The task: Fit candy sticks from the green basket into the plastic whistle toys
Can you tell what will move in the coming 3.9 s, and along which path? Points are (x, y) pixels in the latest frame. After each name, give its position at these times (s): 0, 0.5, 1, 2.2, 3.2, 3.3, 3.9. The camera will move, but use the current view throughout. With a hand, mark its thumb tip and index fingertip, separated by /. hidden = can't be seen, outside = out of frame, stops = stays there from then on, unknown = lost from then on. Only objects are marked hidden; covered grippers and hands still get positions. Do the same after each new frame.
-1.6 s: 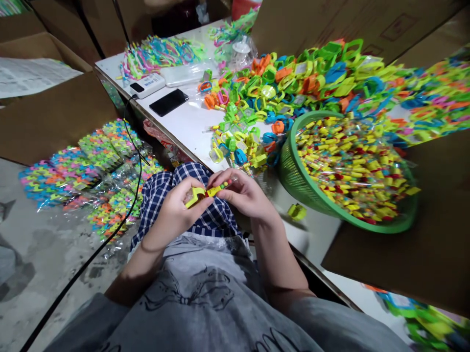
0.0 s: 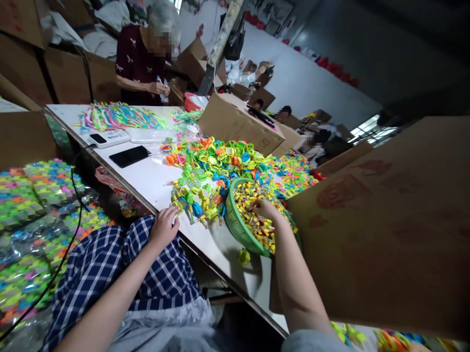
orange plastic whistle toy: (221, 183) (221, 183) hidden (154, 237) (150, 249) (151, 249) (144, 258)
yellow candy stick with red tip: hidden hidden hidden (188, 254) (191, 265) (193, 270) (189, 279)
left hand: (176, 217)/(182, 211) (175, 218)/(182, 213) (175, 219)/(183, 213) (184, 260)/(175, 242) (191, 277)/(176, 268) (192, 278)/(174, 272) (183, 281)/(171, 277)

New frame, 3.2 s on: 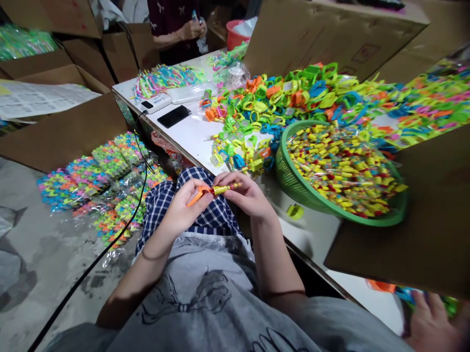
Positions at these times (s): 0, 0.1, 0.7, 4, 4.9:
orange plastic whistle toy: (197, 196) (198, 196) (193, 202) (263, 147) (263, 147)
right hand: (224, 193)/(221, 188) (224, 197)/(220, 192) (222, 198)/(218, 197) (351, 164)/(372, 159) (257, 113)/(260, 114)

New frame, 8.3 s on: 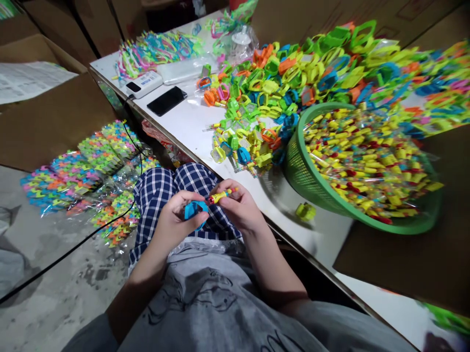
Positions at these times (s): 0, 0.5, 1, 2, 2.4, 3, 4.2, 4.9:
blue plastic whistle toy: (195, 210) (191, 213) (192, 216) (191, 222) (194, 225) (197, 218) (200, 214) (200, 212)
yellow candy stick with red tip: (218, 197) (213, 202) (210, 204) (211, 211) (215, 213) (215, 204) (219, 203) (219, 201)
left hand: (209, 212)/(198, 201) (209, 218)/(197, 193) (208, 220)/(192, 189) (206, 223)/(200, 203) (210, 226)/(203, 199) (192, 211)/(183, 178) (198, 206)/(194, 199) (189, 200)/(198, 184)
right hand: (218, 201)/(217, 193) (212, 207)/(209, 200) (212, 207)/(207, 201) (206, 220)/(209, 210) (208, 220)/(212, 212) (210, 211)/(212, 202) (216, 209)/(220, 199) (216, 207)/(219, 198)

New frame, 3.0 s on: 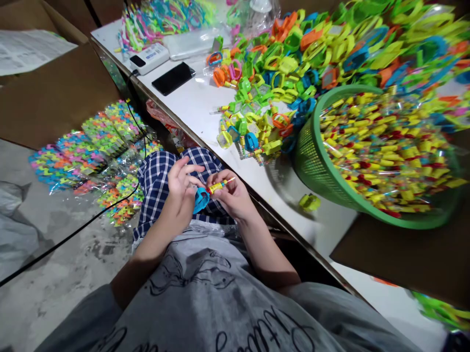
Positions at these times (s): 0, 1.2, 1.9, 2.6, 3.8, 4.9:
blue plastic whistle toy: (201, 198) (203, 196) (203, 194) (205, 189) stops
yellow candy stick with red tip: (219, 186) (223, 185) (224, 184) (226, 179) stops
left hand: (195, 191)/(188, 158) (201, 188)/(198, 181) (193, 180)/(202, 166) (187, 172)/(190, 173) (189, 178)/(200, 173) (198, 175)/(201, 178)
right hand: (213, 192)/(216, 184) (220, 191)/(224, 182) (220, 189)/(224, 181) (223, 184)/(226, 177) stops

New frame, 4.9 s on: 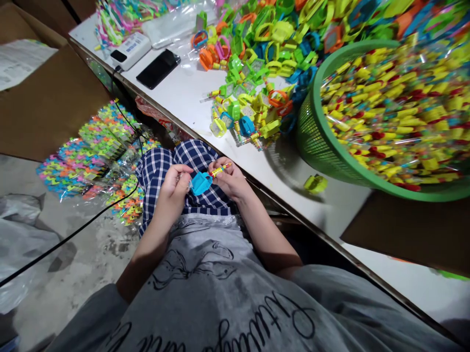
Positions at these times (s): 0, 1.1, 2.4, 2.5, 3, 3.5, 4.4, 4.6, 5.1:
blue plastic whistle toy: (201, 183) (211, 182) (193, 186) (193, 187) (188, 189) (191, 186) (191, 194) stops
yellow candy stick with red tip: (219, 170) (232, 171) hidden hidden hidden hidden (205, 185) hidden hidden
small clear patterned toy cover: (189, 184) (205, 178) (192, 186) (192, 187) (188, 189) (191, 187) (190, 194) stops
left hand: (187, 170)/(192, 172) (201, 175)/(202, 174) (191, 181)/(196, 184) (190, 181)/(195, 186) (175, 172)/(190, 184) (190, 184)/(196, 185) (173, 184)/(196, 189) stops
right hand: (215, 175)/(217, 168) (229, 175)/(231, 168) (195, 200)/(192, 177) (193, 197)/(191, 178) (192, 195)/(186, 180) (194, 191)/(187, 176) (194, 202)/(189, 185) (196, 204)/(185, 186) (193, 204)/(180, 190)

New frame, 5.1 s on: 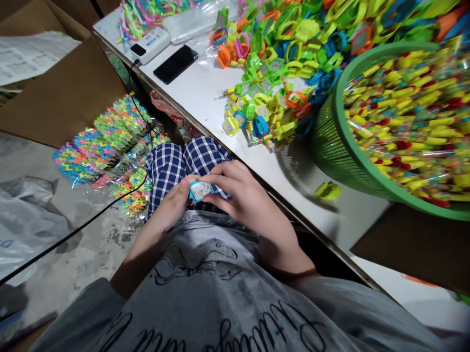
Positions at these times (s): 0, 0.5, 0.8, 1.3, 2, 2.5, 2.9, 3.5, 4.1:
blue plastic whistle toy: (202, 191) (200, 189) (203, 187) (201, 188) (201, 188) (208, 176) (210, 175) (207, 177) (204, 176)
small clear patterned toy cover: (202, 191) (199, 188) (202, 186) (200, 187) (201, 187) (210, 176) (212, 175) hidden hidden
left hand: (185, 177)/(206, 183) (187, 175)/(203, 182) (193, 174)/(205, 184) (184, 177)/(205, 183) (190, 174)/(202, 185) (211, 180)/(197, 172) (209, 176)/(198, 176) (206, 177)/(200, 176) (202, 174)/(198, 174)
right hand: (202, 197)/(191, 182) (199, 193)/(200, 183) (197, 192)/(204, 183) (202, 194)/(196, 182) (199, 194)/(200, 186) (202, 188)/(204, 178) (204, 185)/(208, 178) (202, 179)/(209, 180) (200, 172)/(209, 179)

